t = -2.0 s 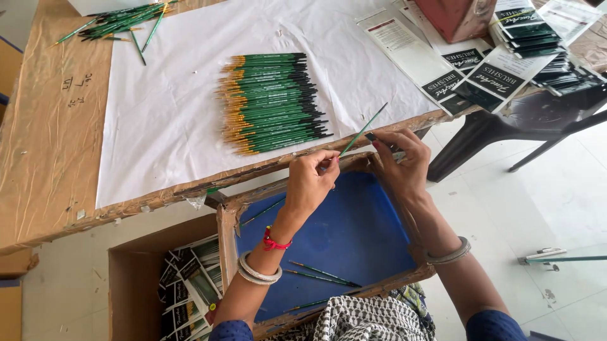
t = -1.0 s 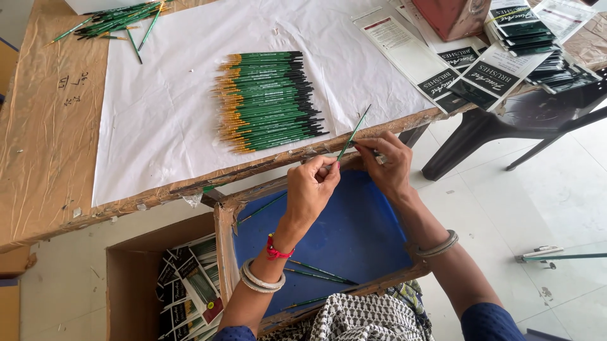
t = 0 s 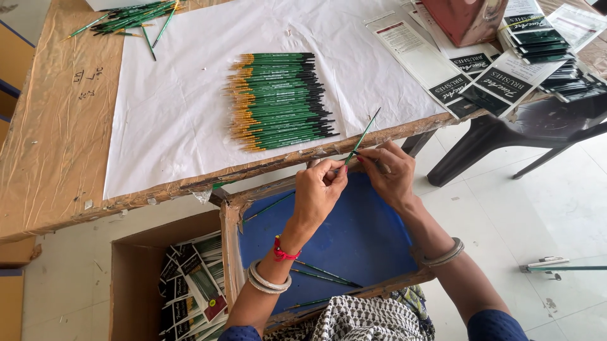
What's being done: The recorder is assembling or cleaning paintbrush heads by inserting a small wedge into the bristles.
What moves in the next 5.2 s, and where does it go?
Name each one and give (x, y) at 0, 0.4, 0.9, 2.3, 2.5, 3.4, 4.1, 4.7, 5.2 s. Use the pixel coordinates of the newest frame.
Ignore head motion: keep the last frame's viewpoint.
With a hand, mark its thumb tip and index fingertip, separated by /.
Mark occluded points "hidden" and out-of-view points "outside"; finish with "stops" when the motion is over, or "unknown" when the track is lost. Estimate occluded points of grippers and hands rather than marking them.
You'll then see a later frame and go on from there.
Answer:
small dark metal blade: (356, 153) (362, 146) (361, 146) (433, 107) (424, 113) (349, 145) (345, 147) (353, 137) (375, 109)
thin green paintbrush: (361, 138) (361, 138) (359, 138) (349, 164) (343, 161) (329, 166) (329, 166) (333, 167) (329, 276)
left hand: (346, 168)/(345, 167) (346, 169)/(344, 168) (346, 171)/(342, 169) (317, 183)/(319, 174) (313, 182)/(314, 172) (315, 189)/(313, 187) (315, 189)/(312, 187) (318, 193)/(315, 191) (266, 157)/(264, 150)
right hand: (364, 155)/(365, 146) (364, 153)/(365, 144) (364, 153)/(365, 143) (434, 107)/(439, 105) (425, 116)/(429, 113) (355, 149)/(354, 146) (350, 150)/(351, 147) (359, 140)/(357, 135) (381, 111)/(381, 107)

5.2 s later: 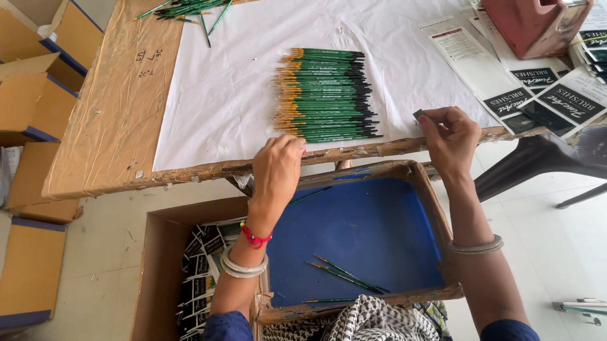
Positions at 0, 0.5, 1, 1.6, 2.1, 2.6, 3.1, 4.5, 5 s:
small dark metal blade: (418, 115) (435, 114) (413, 142) (409, 143) (410, 144) (385, 164) (378, 158) (374, 156) (370, 156)
thin green paintbrush: (337, 139) (363, 131) (382, 153) (389, 151) (390, 151) (394, 146) (392, 147) stops
left hand: (303, 149)/(303, 141) (315, 146)/(313, 150) (355, 168)/(356, 162) (357, 172)/(355, 168) (356, 173)/(352, 171) (360, 173)/(356, 170) (364, 171)/(360, 171) stops
right hand: (424, 117)/(424, 114) (442, 117)/(441, 115) (417, 145)/(419, 144) (412, 147)/(414, 145) (413, 148)/(414, 147) (392, 165)/(393, 162) (385, 161)/(385, 157) (378, 159)/(379, 151) (377, 158)/(378, 150)

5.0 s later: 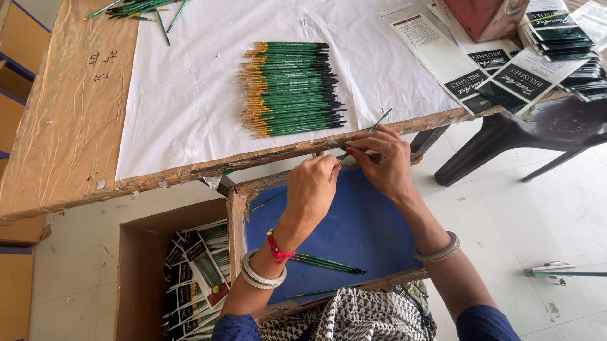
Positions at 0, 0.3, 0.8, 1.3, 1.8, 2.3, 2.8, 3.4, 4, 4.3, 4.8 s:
small dark metal blade: (344, 147) (356, 139) (352, 150) (348, 149) (347, 147) (397, 100) (400, 93) (378, 122) (362, 126) stops
thin green paintbrush: (360, 139) (360, 139) (359, 135) (354, 135) (355, 136) (347, 224) (347, 224) hidden hidden hidden hidden
thin green paintbrush: hidden hidden hidden hidden hidden hidden (308, 132) (355, 127) (356, 133) stops
left hand: (340, 164)/(336, 165) (340, 165)/(337, 166) (340, 164)/(336, 162) (339, 165)/(335, 164) (340, 165)/(336, 164) (326, 182)/(319, 173) (267, 135)/(268, 137) (337, 153)/(334, 148) (344, 160)/(341, 160) stops
right hand: (351, 148)/(351, 140) (362, 142)/(362, 135) (358, 153)/(357, 148) (355, 152)/(353, 143) (353, 149)/(353, 140) (398, 104)/(401, 98) (405, 96)/(406, 90) (385, 122)/(386, 117) (368, 129)/(366, 123) stops

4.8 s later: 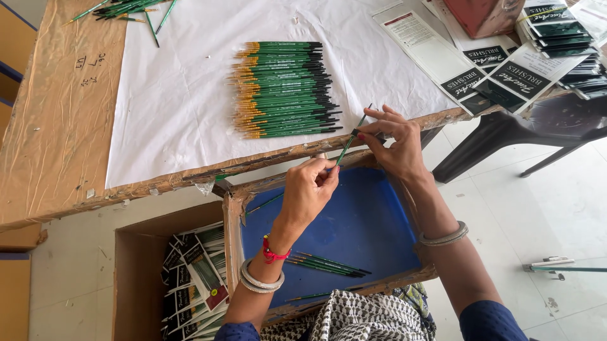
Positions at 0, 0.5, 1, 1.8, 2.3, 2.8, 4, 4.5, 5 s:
small dark metal blade: (356, 133) (358, 128) (354, 134) (358, 129) (355, 136) (355, 134) (413, 74) (348, 144) (342, 145)
thin green paintbrush: (351, 140) (350, 141) (349, 140) (348, 140) (348, 141) (347, 142) (333, 151) stops
left hand: (339, 169)/(335, 167) (335, 168)/(335, 166) (334, 169)/(334, 166) (333, 169)/(333, 169) (334, 171)/(332, 168) (333, 173)/(329, 168) (308, 181)/(309, 172) (319, 179)/(320, 178) (322, 180)/(322, 181)
right hand: (363, 134)/(362, 127) (363, 134)/(361, 128) (362, 136)/(360, 131) (362, 137)/(361, 132) (361, 139)/(360, 133) (361, 138)/(360, 132) (417, 77)/(417, 75) (358, 144)/(357, 140) (349, 147)/(347, 142)

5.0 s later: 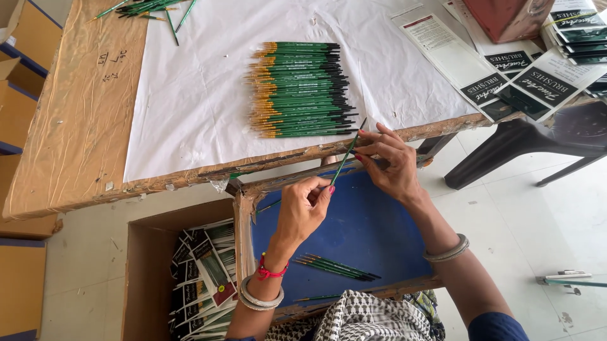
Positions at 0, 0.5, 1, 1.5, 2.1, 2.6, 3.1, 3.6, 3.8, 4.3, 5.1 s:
small dark metal blade: (354, 152) (353, 152) (355, 150) (356, 149) (352, 150) (352, 146) (355, 140) (417, 97) (413, 85) (416, 89) (423, 111)
thin green paintbrush: (346, 154) (347, 154) (346, 155) (345, 155) (343, 160) (343, 159) (342, 160) (359, 226) (327, 219) hidden hidden
thin green paintbrush: hidden hidden hidden hidden hidden hidden hidden hidden hidden (312, 139) (346, 146)
left hand: (332, 187)/(332, 188) (332, 187)/(332, 187) (331, 188)/(332, 189) (329, 188)/(331, 189) (328, 190)/(326, 187) (328, 190)/(327, 187) (328, 192)/(326, 187) (336, 248)/(333, 232) (305, 184)/(305, 173) (274, 142)/(273, 139) (312, 176)/(309, 172)
right hand: (361, 154)/(359, 149) (359, 154)/(357, 150) (360, 153)/(359, 150) (359, 152)/(358, 147) (358, 152)/(359, 150) (357, 150)/(357, 146) (358, 145)/(359, 141) (418, 100)/(416, 103) (420, 88)/(421, 83) (421, 93)/(420, 88) (432, 113)/(427, 107)

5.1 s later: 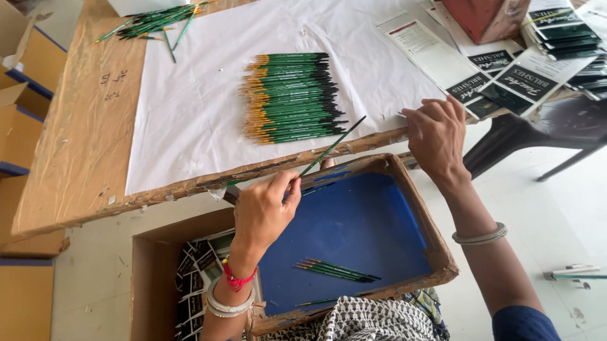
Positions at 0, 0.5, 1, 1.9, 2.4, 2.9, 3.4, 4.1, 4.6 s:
small dark metal blade: (402, 114) (435, 114) (435, 161) (366, 151) (363, 154) (362, 155) (362, 156) (360, 160) (359, 161)
thin green paintbrush: (328, 150) (356, 145) (361, 149) (359, 151) stops
left hand: (297, 180)/(294, 176) (337, 183)/(336, 177) (344, 176)/(341, 176) (342, 182)/(341, 187) stops
right hand: (411, 115)/(406, 110) (438, 125)/(439, 116) (434, 156)/(442, 143) (373, 157)/(367, 150) (370, 161)/(365, 152) (371, 162)/(365, 154) (371, 164)/(364, 158) stops

